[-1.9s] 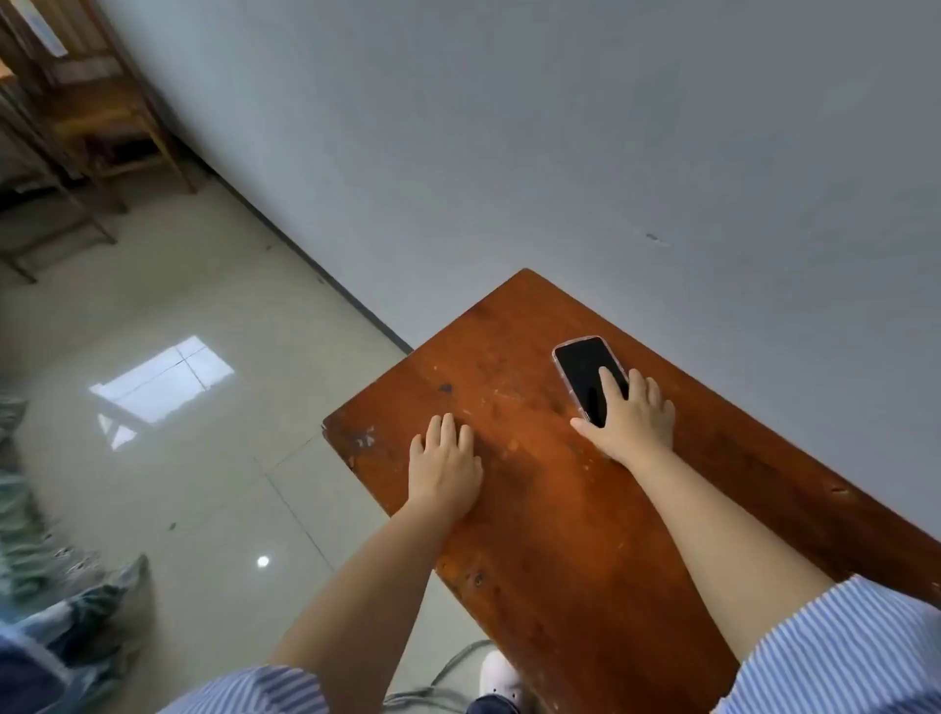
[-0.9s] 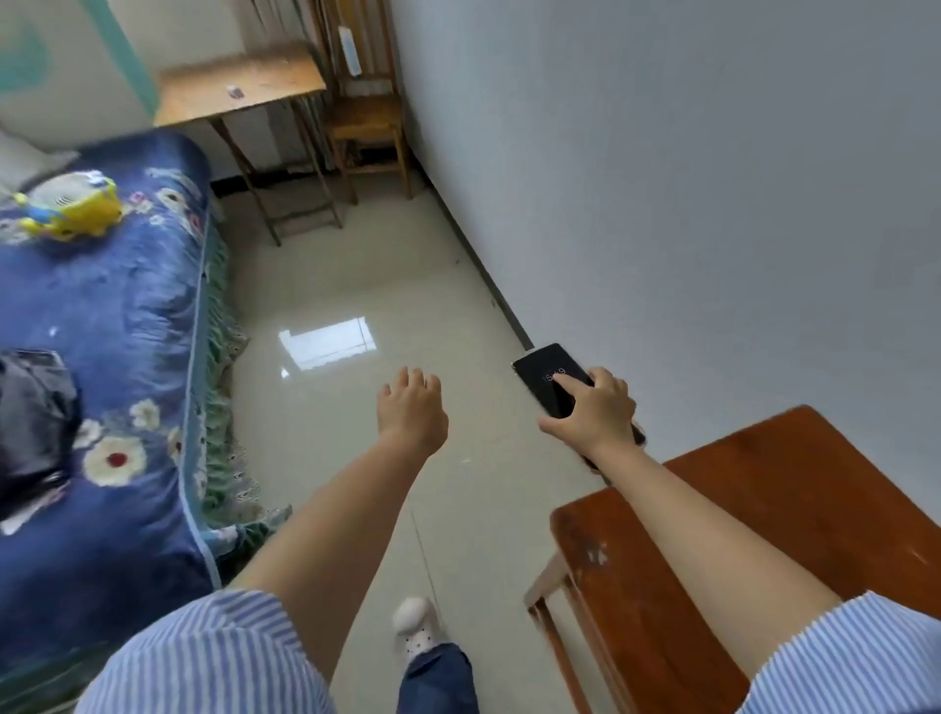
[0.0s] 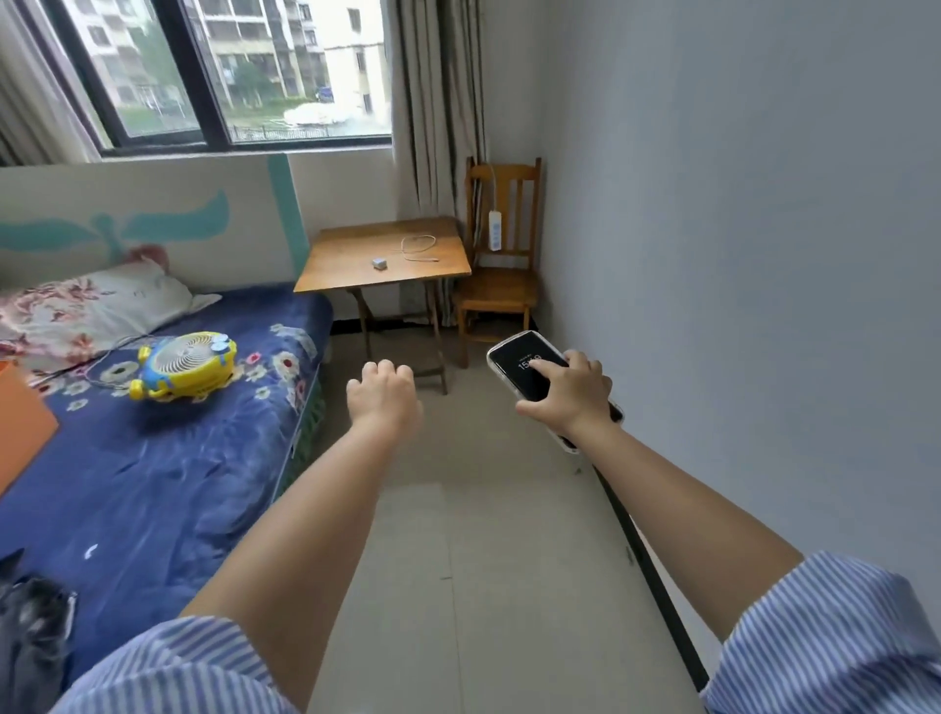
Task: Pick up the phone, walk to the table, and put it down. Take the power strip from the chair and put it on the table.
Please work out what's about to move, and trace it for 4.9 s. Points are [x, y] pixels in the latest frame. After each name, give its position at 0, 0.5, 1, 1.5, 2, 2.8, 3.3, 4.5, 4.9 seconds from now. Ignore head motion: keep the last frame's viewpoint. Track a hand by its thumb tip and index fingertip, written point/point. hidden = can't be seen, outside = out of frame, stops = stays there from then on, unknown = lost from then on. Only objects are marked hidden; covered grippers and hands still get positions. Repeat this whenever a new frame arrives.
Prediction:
black smartphone in clear case: [548, 384] [465, 254] [428, 204] [393, 203] [358, 247] [332, 266] stops
left hand: [406, 393]/[399, 378] [361, 261]/[353, 255] [359, 205]/[355, 203] [335, 212]/[331, 214] [312, 252]/[309, 256] [318, 268]/[312, 267] [382, 209]/[383, 209] [480, 175]/[478, 176] [491, 182]/[489, 188]
right hand: [518, 401]/[530, 360] [443, 257]/[450, 237] [410, 202]/[417, 190] [379, 203]/[383, 196] [344, 242]/[348, 239] [334, 255]/[337, 251] [401, 202]/[402, 202] [505, 161]/[506, 161] [508, 170]/[506, 166]

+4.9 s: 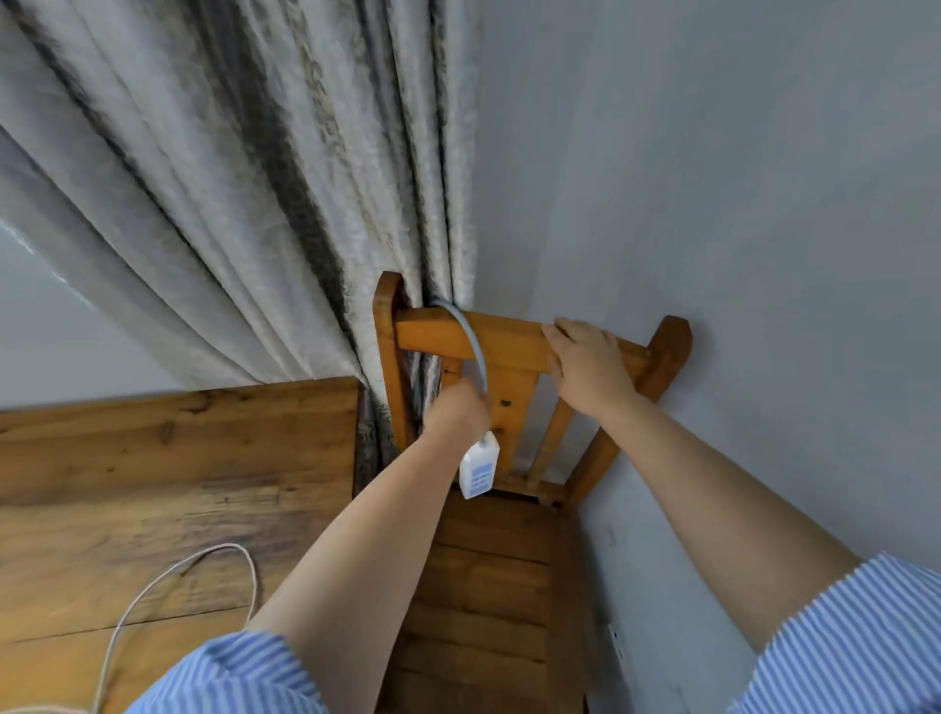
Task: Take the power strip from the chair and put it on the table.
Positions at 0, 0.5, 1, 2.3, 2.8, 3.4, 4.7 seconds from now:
white power strip: [478, 464] [456, 482] [356, 433] [290, 390] [240, 498] outside [76, 534]
left hand: [480, 389]/[470, 390] [445, 371]/[453, 398] [353, 251]/[368, 272] [329, 250]/[341, 228] [243, 327]/[246, 349] outside [152, 508]/[166, 496]
right hand: [553, 352]/[544, 320] [549, 358]/[551, 324] [508, 360]/[509, 311] [511, 379]/[512, 314] [390, 368]/[385, 327] [41, 616]/[80, 656] [289, 501]/[264, 481]

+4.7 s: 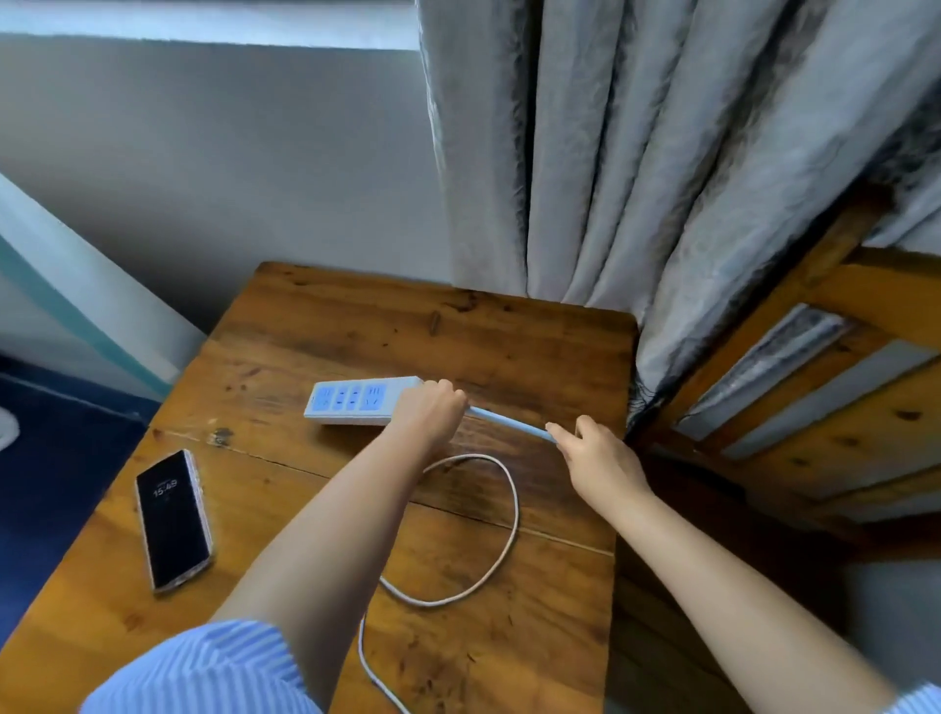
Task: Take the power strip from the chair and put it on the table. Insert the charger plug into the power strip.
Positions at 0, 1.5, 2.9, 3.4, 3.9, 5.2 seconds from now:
white power strip: [368, 400] [357, 419] stops
white charger plug: hidden [226, 674] [356, 411] [340, 401] stops
white charging cable: [463, 589] [463, 589] [463, 539] [450, 527] [446, 521] [430, 534]
left hand: [447, 404]/[453, 394] [250, 684]/[232, 651] [320, 475]/[306, 441] stops
right hand: [574, 442]/[548, 411] [381, 688]/[382, 661] [377, 387]/[391, 378] [361, 375]/[374, 363] [346, 394]/[369, 376] [346, 403]/[358, 387]

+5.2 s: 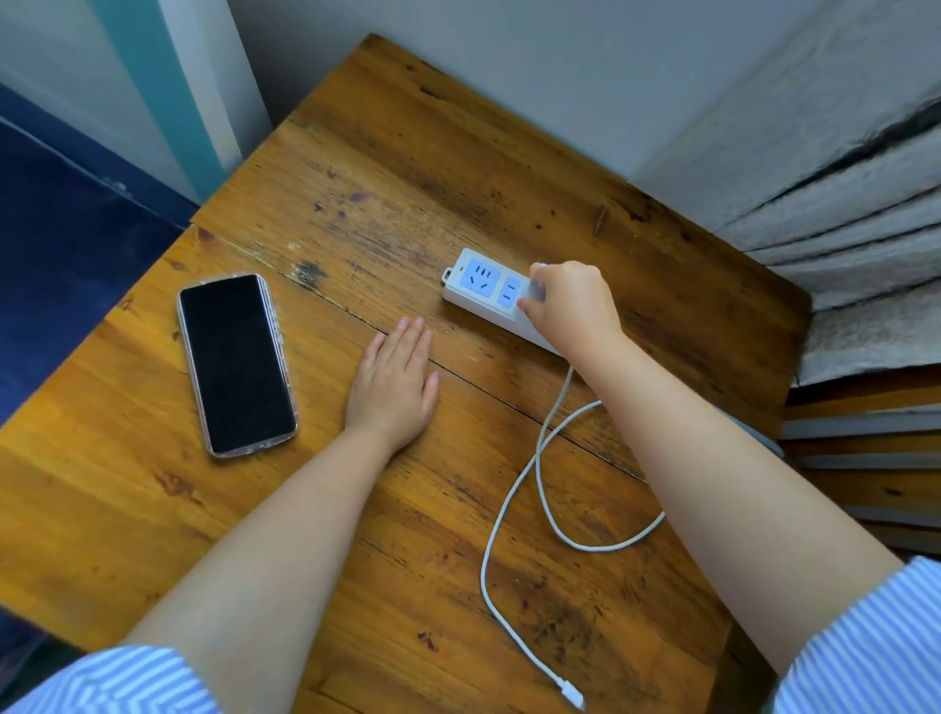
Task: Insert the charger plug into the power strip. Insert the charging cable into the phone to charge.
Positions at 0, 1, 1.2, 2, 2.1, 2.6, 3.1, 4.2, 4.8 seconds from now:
black smartphone in clear case: [237, 365] [237, 365] [237, 365] [254, 364] [243, 362] [243, 354] [251, 373] [265, 383] [264, 389]
white charger plug: [537, 289] [535, 311] stops
white charging cable: [541, 464] [561, 494] [583, 507] [579, 480] [568, 482] [565, 504] [570, 514] stops
left hand: [436, 363]/[423, 316] [354, 516]/[345, 455] [260, 517]/[250, 460] [315, 376]/[202, 353] [304, 378]/[198, 363] [264, 324]/[259, 347] [266, 340]/[274, 363] [278, 360]/[278, 375] [278, 360]/[276, 380]
right hand: [521, 290]/[533, 274] [487, 593]/[474, 589] [438, 517]/[423, 497] [381, 434]/[376, 434] [381, 440]/[382, 454] [321, 436]/[323, 436] [329, 441]/[333, 450] [340, 482]/[343, 484] [332, 460]/[342, 469]

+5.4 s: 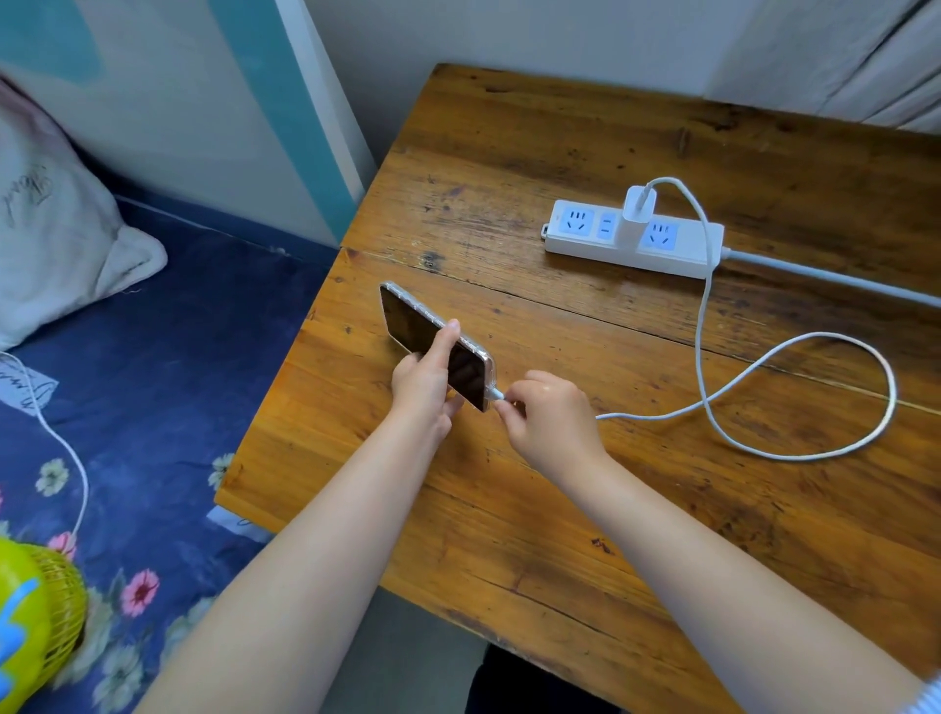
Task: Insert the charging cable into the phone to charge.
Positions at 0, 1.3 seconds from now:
black smartphone in clear case: [437, 346] [416, 337]
left hand: [457, 328]/[448, 350] [430, 347]/[380, 338]
right hand: [496, 389]/[504, 397] [579, 378]/[575, 377]

